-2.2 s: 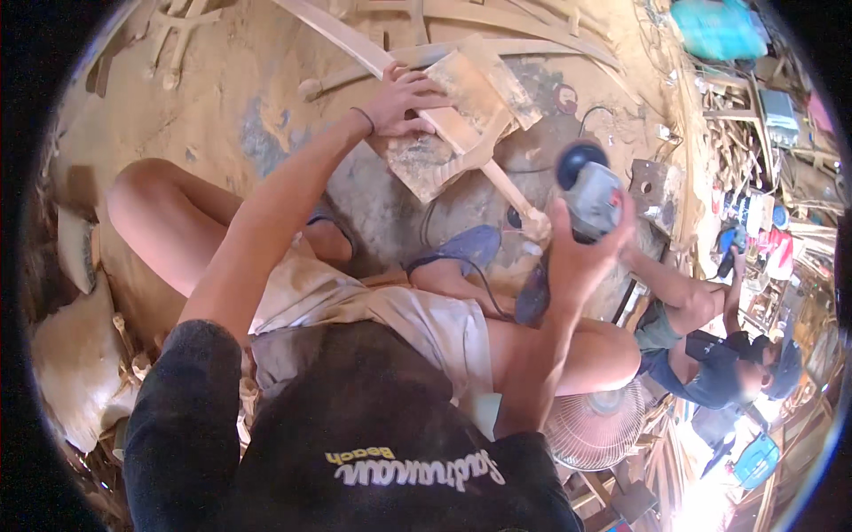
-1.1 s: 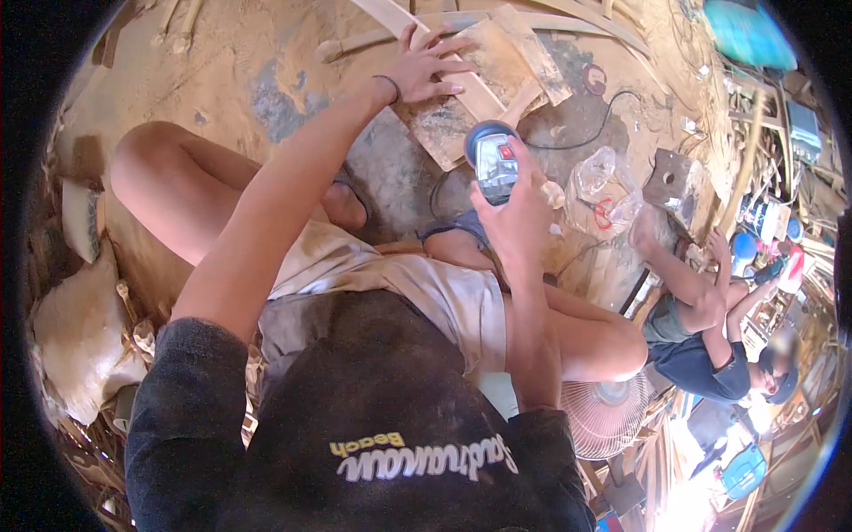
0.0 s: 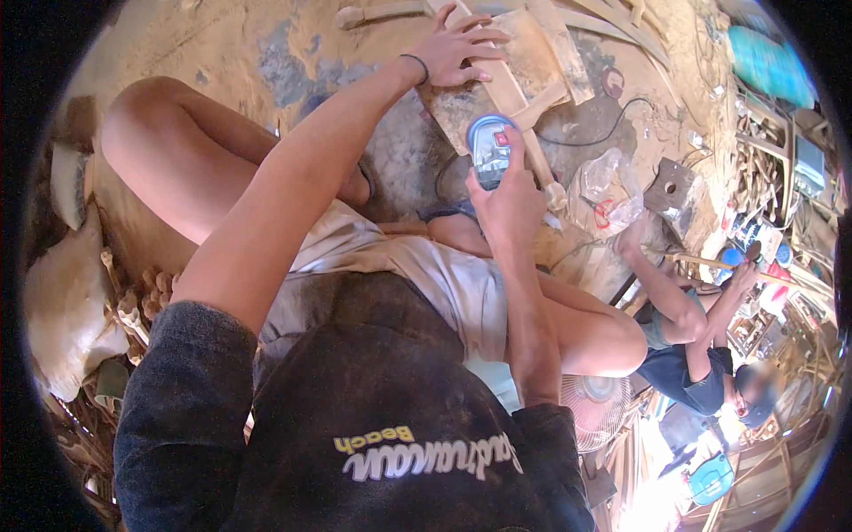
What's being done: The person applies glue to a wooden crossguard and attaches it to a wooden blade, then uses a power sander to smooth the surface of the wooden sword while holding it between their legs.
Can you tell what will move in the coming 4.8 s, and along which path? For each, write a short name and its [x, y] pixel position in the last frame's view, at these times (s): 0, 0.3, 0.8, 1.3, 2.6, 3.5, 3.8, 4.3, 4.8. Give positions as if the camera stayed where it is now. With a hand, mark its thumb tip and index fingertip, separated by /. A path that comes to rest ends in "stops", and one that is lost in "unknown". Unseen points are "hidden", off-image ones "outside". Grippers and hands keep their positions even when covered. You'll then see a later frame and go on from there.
angle grinder with sanding disc: [498, 180] [494, 179] [506, 180] [503, 179] [515, 176] [511, 175] [517, 175] stops
right hand: [474, 176]/[515, 132] [470, 177]/[510, 131] [486, 173]/[525, 131] [482, 175]/[524, 133] [496, 166]/[538, 127] [491, 167]/[534, 127] [497, 165]/[540, 126] stops

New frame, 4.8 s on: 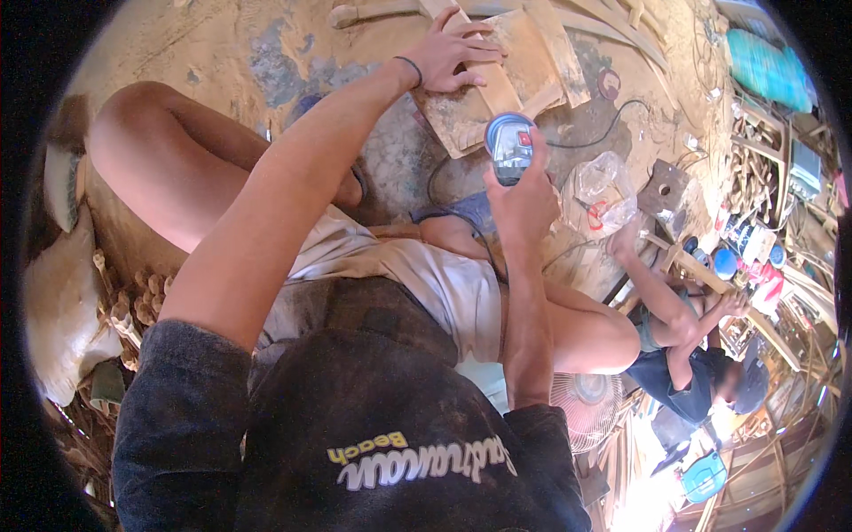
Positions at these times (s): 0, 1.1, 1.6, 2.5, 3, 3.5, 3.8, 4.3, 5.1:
wooden sword with crossguard: [469, 41] outside [492, 63] [460, 100] [458, 107] [454, 108] [445, 112] [438, 110] [385, 86]
angle grinder with sanding disc: [514, 178] [608, 244] [595, 238] [484, 161] [430, 159] [427, 160] [492, 152] [566, 165] [406, 153]
left hand: [482, 87]/[502, 62] outside [535, 59]/[519, 40] [358, 144]/[354, 110] [349, 149]/[337, 125] [350, 151]/[338, 120] [347, 150]/[336, 116] [344, 152]/[335, 115] [253, 131]/[251, 123]
right hand: [495, 170]/[537, 135] [644, 223]/[659, 238] [641, 217]/[644, 212] [448, 128]/[501, 78] [382, 144]/[414, 82] [387, 145]/[420, 84] [447, 142]/[486, 92] [546, 135]/[581, 110] [373, 135]/[410, 79]

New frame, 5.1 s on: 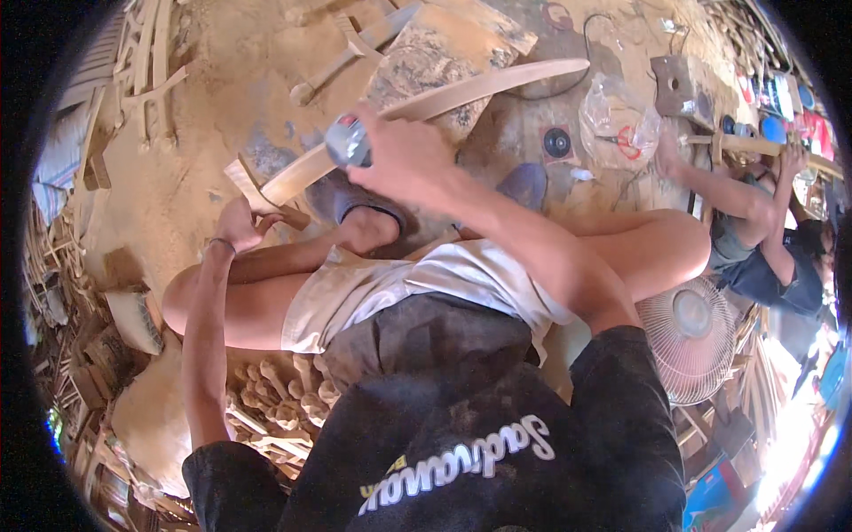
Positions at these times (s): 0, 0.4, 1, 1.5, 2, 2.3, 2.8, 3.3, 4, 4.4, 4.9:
wooden sword with crossguard: [366, 130] [356, 139] [332, 141] [325, 146] [336, 140] [335, 139] [346, 135] [348, 135] [380, 128] [378, 129] [373, 132]
angle grinder with sanding disc: [393, 173] [534, 135] [558, 122] [437, 144] [582, 128] [595, 126] [602, 131] [606, 115] [362, 198] [362, 199] [458, 157]
left hand: [278, 216]/[275, 211] [275, 218]/[265, 217] [245, 223]/[239, 220] [235, 233]/[230, 226] [236, 229]/[233, 224] [232, 232]/[229, 226] [235, 231]/[232, 218] [230, 194]/[235, 213] [279, 160]/[283, 185] [279, 161]/[281, 182] [276, 182]/[273, 165]
right hand: [356, 172]/[361, 114] [494, 113]/[516, 75] [519, 96]/[544, 67] [400, 142]/[415, 98] [547, 94]/[577, 72] [567, 86]/[589, 73] [576, 88]/[597, 81] [584, 68]/[619, 67] [329, 209]/[322, 149] [332, 210]/[327, 151] [420, 160]/[432, 105]

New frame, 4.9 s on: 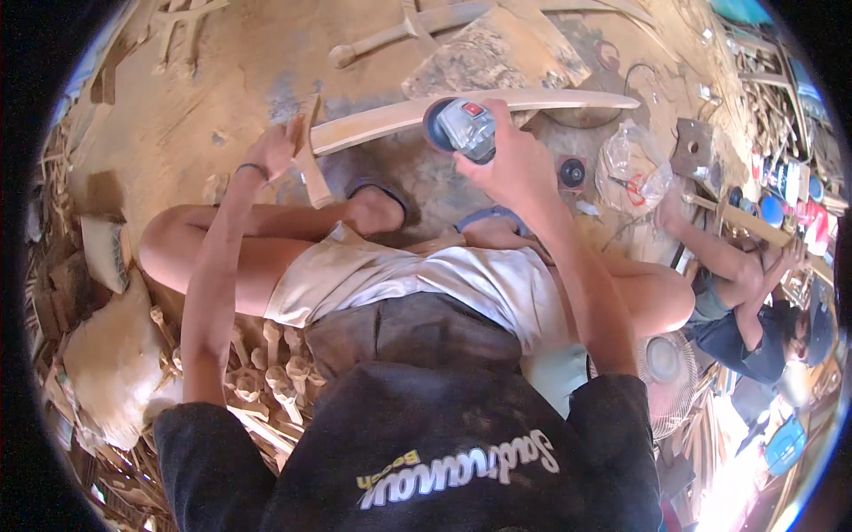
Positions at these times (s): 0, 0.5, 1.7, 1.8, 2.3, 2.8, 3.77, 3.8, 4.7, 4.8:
wooden sword with crossguard: [406, 114] [414, 117] [359, 119] [346, 114] [349, 119] [353, 125] [387, 119] [391, 119] [428, 102] [423, 103]
angle grinder with sanding disc: [499, 166] [591, 162] [580, 166] [585, 161] [614, 164] [625, 156] [598, 149] [587, 149] [406, 161] [396, 163]
left hand: [293, 138]/[294, 119] [300, 128]/[296, 133] [225, 142]/[214, 158] [205, 150]/[194, 158] [211, 153]/[201, 157] [206, 148]/[202, 160] [283, 179]/[285, 163] [296, 181]/[297, 164] [338, 173]/[341, 144] [338, 174]/[342, 144]
right hand: [461, 158]/[489, 109] [565, 136]/[595, 112] [550, 146]/[584, 121] [558, 139]/[591, 117] [593, 133]/[622, 120] [611, 122]/[633, 117] [585, 107]/[625, 94] [566, 105]/[614, 82] [359, 158]/[377, 95] [351, 161]/[366, 101]

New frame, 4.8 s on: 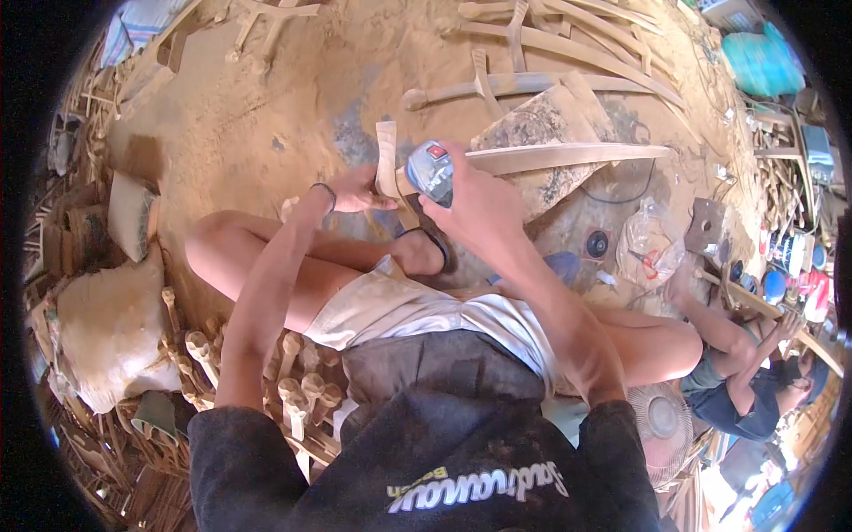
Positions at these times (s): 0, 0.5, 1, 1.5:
angle grinder with sanding disc: [466, 210] [472, 208] [572, 195] [638, 197]
left hand: [397, 209]/[403, 182] [396, 211]/[401, 181] [389, 208]/[389, 186] [376, 209]/[379, 191]
right hand: [427, 200]/[449, 149] [441, 201]/[463, 154] [541, 180]/[568, 147] [619, 165]/[645, 147]

